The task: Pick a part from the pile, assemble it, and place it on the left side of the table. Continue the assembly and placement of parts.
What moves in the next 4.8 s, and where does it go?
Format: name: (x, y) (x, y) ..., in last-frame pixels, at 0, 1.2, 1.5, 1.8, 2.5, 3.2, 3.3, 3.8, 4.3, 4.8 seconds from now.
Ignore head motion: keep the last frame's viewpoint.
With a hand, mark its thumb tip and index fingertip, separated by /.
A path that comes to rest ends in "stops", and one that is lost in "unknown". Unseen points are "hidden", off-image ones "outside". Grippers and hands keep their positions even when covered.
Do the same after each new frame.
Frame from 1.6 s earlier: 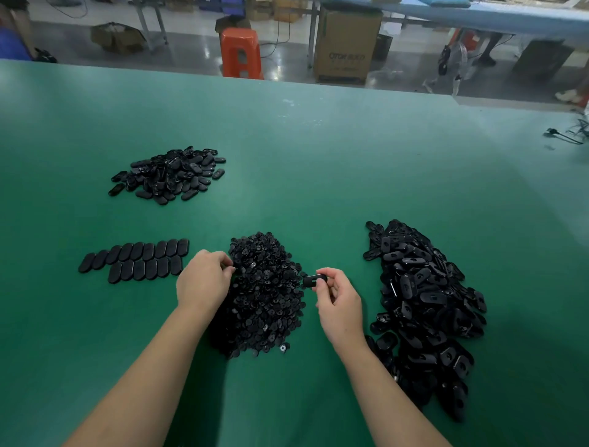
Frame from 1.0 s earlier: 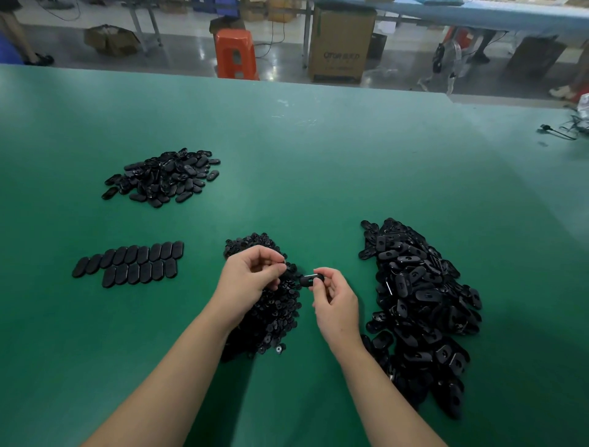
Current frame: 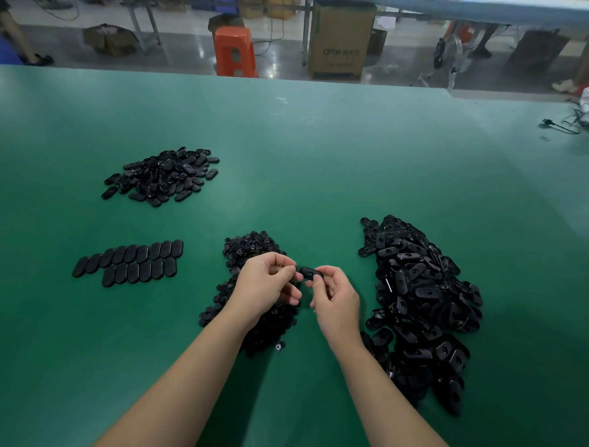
black oval plastic shell: (310, 274) (314, 271) (314, 273) (315, 275) (317, 275) (318, 276) (318, 277) (321, 275) (314, 277) (79, 297)
left hand: (290, 268)/(293, 270) (309, 271)/(306, 272) (314, 278)/(307, 271) (310, 279)/(307, 275) (313, 279)/(307, 276) (308, 277)/(308, 278) (308, 277)/(309, 279) (312, 274)/(312, 277) (307, 275)/(305, 269) (86, 297)/(76, 308)

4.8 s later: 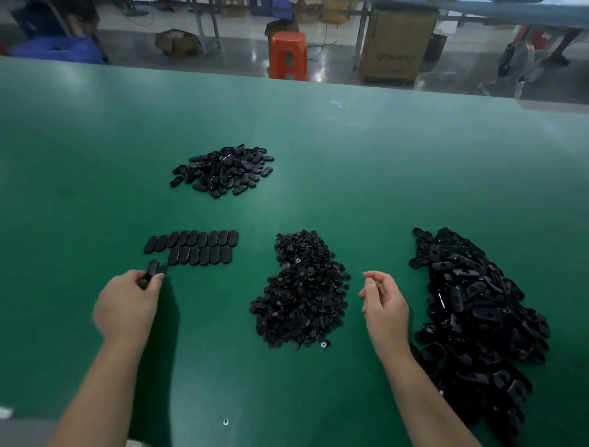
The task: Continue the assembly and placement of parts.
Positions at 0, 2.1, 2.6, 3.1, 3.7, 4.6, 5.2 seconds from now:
black oval plastic shell: (152, 271) (167, 257) stops
black oval plastic shell: hidden hidden hidden (377, 271) (361, 277) stops
left hand: (156, 272)/(146, 281) (442, 284)/(419, 286) (434, 282)/(428, 285) (365, 273)/(365, 269) (311, 253)/(313, 249) (279, 255)/(278, 256) (307, 261)/(311, 254)

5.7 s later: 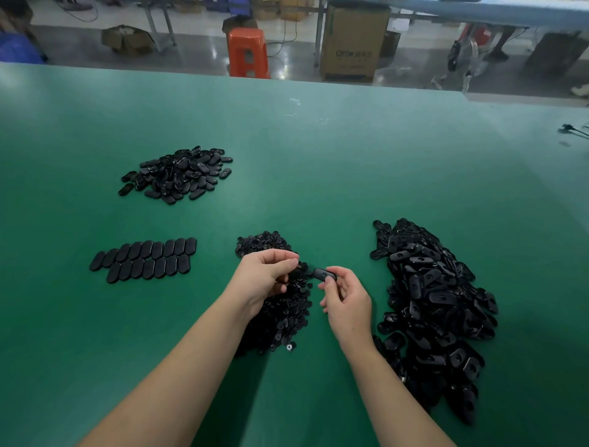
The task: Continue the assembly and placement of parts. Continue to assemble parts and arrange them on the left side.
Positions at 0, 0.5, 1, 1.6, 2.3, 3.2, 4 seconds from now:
black oval plastic shell: (324, 276) (324, 276) (324, 276) (325, 277) (329, 278) (332, 280) (93, 283)
small black round insert: (299, 261) (317, 271) hidden hidden hidden hidden hidden
left hand: (297, 265)/(297, 262) (313, 274)/(313, 274) (315, 272)/(317, 274) (322, 279)/(318, 276) (319, 278)/(320, 279) (324, 279)/(323, 272) (96, 286)/(84, 290)

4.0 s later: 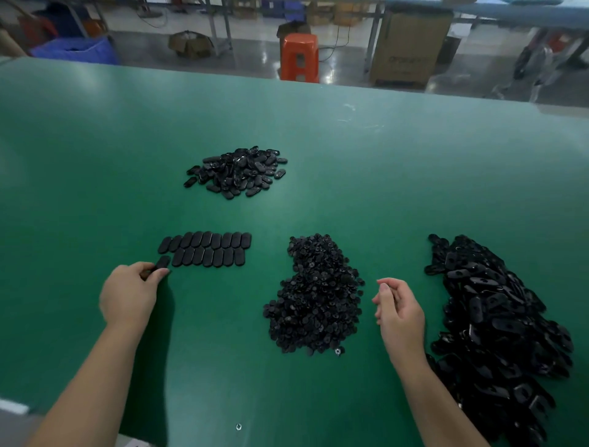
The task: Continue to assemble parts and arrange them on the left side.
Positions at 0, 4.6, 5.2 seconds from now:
black oval plastic shell: (161, 265) (175, 261) (175, 261)
black oval plastic shell: hidden (395, 273) (380, 285)
left hand: (163, 268)/(152, 270) (382, 270)/(399, 270) (376, 277)/(384, 273)
right hand: (382, 285)/(375, 286) (397, 294)/(387, 281) (374, 291)/(377, 287)

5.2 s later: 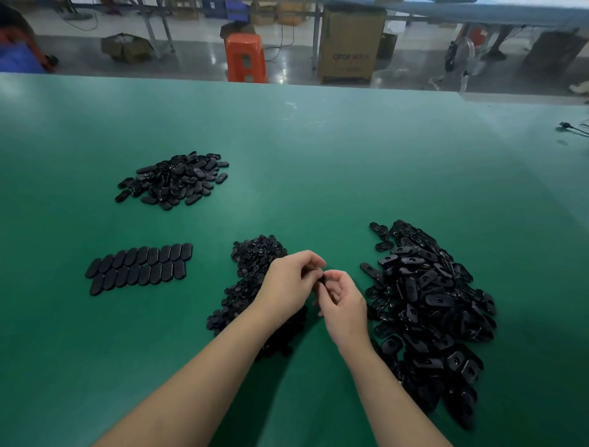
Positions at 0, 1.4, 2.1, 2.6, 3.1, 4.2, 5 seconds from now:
black oval plastic shell: (321, 278) (322, 283) (323, 284) (325, 280) (329, 278) stops
small black round insert: hidden hidden hidden (266, 260) (308, 267) hidden hidden
left hand: (316, 271)/(323, 266) (246, 268)/(236, 269) (237, 275)/(236, 274) (262, 265)/(267, 259) (305, 271)/(308, 269) (331, 274)/(325, 269) (317, 277)/(319, 278)
right hand: (318, 285)/(319, 281) (325, 279)/(321, 276) (325, 279)/(322, 276) (330, 280)/(326, 275) (339, 276)/(331, 275) (340, 278)/(334, 271) (330, 280)/(330, 276)

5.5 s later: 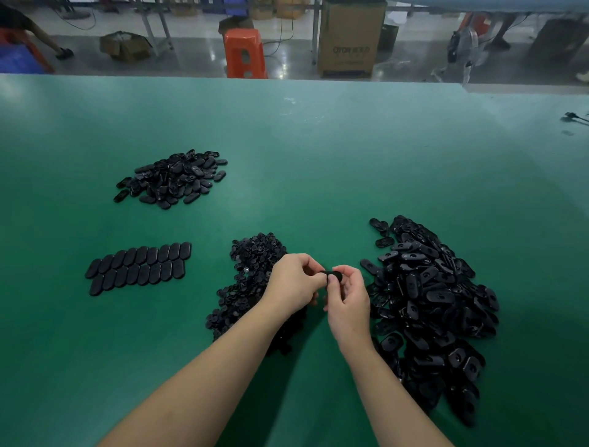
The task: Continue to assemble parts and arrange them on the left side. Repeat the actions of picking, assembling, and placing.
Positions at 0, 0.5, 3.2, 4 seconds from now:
black oval plastic shell: (332, 277) (333, 279) (172, 289) (172, 289)
black oval plastic shell: hidden hidden (341, 246) (327, 275)
left hand: (320, 277)/(320, 278) (320, 276)/(323, 278) (332, 241)/(340, 243) (313, 263)/(326, 254)
right hand: (331, 277)/(331, 271) (330, 277)/(332, 275) (319, 282)/(313, 281) (317, 279)/(320, 269)

